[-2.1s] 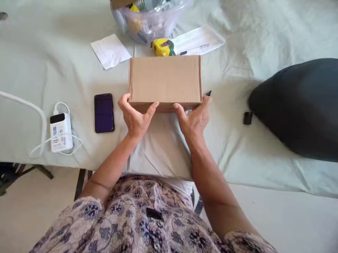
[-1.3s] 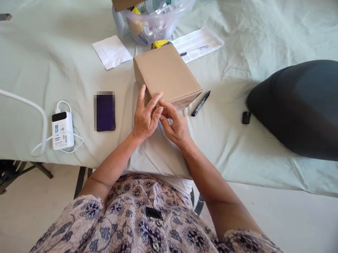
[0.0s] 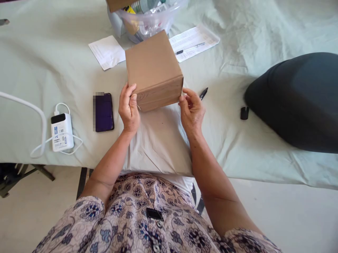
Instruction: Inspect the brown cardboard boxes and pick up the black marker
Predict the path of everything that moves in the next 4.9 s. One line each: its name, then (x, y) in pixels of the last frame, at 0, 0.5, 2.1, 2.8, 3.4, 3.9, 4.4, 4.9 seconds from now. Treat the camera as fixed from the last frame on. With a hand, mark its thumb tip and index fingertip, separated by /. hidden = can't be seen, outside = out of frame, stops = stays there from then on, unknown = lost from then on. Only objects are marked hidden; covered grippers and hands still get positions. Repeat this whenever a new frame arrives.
brown cardboard box with scribbled corner: (154, 71) (165, 67) (153, 66) (173, 67) (175, 68) (182, 81) (183, 90) (166, 92)
right hand: (180, 97)/(178, 91) (185, 98)/(195, 78) (158, 111)/(158, 98) (179, 98)/(186, 87) (217, 86)/(202, 97) unknown

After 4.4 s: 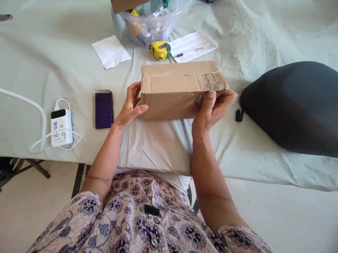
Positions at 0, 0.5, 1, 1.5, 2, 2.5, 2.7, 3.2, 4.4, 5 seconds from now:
brown cardboard box with scribbled corner: (182, 89) (166, 91) (169, 90) (166, 88) (166, 85) (160, 88) (160, 87) (155, 83) (159, 74) (157, 71)
left hand: (146, 106)/(141, 83) (144, 90)/(132, 77) (163, 101)/(141, 88) (141, 98)/(135, 86) (132, 99)/(125, 84) (126, 93)/(123, 82) (134, 92)/(126, 86) (150, 99)/(139, 84) (154, 105)/(150, 89) (138, 95)/(135, 81)
right hand: (213, 94)/(213, 87) (180, 104)/(195, 89) (170, 105)/(187, 92) (201, 98)/(202, 87) (197, 102)/(211, 80) (196, 95)/(190, 92) (196, 93)/(188, 96) (168, 105)/(170, 98) (186, 93)/(185, 91) (180, 97)/(178, 92)

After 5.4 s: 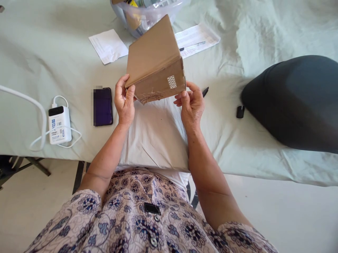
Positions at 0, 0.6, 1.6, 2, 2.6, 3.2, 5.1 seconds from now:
brown cardboard box with scribbled corner: (156, 62) (168, 61) (166, 61) (165, 61) (167, 58) (168, 70) (155, 76)
left hand: (131, 89)/(127, 73) (142, 92)/(138, 83) (153, 100)/(141, 88) (152, 98)/(139, 84) (162, 104)/(138, 78) (165, 107)/(135, 76) (112, 88)/(108, 67)
right hand: (182, 93)/(182, 82) (163, 100)/(203, 75) (178, 96)/(191, 88) (182, 96)/(183, 88) (174, 101)/(172, 94) (169, 107)/(164, 96) (198, 90)/(190, 84)

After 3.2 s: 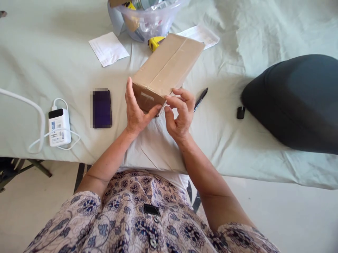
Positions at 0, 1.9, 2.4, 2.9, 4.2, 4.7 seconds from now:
brown cardboard box with scribbled corner: (165, 72) (152, 79) (167, 87) (162, 84) (160, 84) (154, 78)
left hand: (163, 109)/(132, 78) (109, 91)/(106, 70) (132, 100)/(121, 70) (126, 95)/(121, 74) (156, 101)/(138, 88) (152, 101)/(149, 86)
right hand: (167, 109)/(162, 98) (196, 91)/(188, 85) (210, 88)/(195, 91) unknown

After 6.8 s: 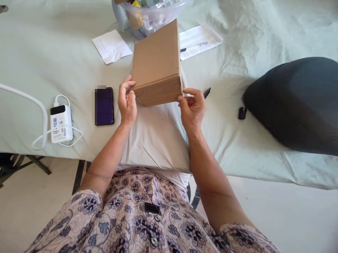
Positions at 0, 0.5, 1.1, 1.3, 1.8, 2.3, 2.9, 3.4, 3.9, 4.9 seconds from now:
brown cardboard box with scribbled corner: (157, 65) (173, 72) (169, 68) (166, 67) (162, 69) (173, 65) (191, 79) (181, 79) (176, 69) (168, 65)
left hand: (131, 89)/(134, 84) (144, 93)/(146, 95) (161, 104)/(148, 77) (165, 107)/(144, 75) (169, 110)/(142, 80) (169, 117)/(155, 87) (163, 132)/(162, 102) (149, 112)/(136, 74) (137, 91)/(128, 74) (134, 88)/(125, 80)
right hand: (178, 95)/(179, 92) (187, 101)/(183, 95) (170, 102)/(180, 85) (164, 104)/(175, 86) (169, 107)/(169, 92) (172, 111)/(175, 104) (235, 83)/(215, 92) (223, 80)/(212, 89) (201, 86)/(212, 74) (164, 107)/(186, 80)

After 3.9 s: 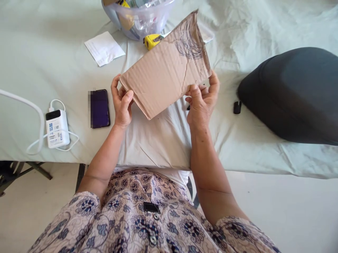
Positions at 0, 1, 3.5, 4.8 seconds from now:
brown cardboard box with scribbled corner: (166, 68) (158, 65) (162, 70) (160, 76)
left hand: (128, 92)/(120, 76) (126, 89)/(118, 81) (124, 96)/(124, 69) (126, 86)/(129, 81)
right hand: (192, 83)/(204, 71) (157, 107)/(177, 79) (201, 80)/(197, 83) (194, 86)/(188, 85)

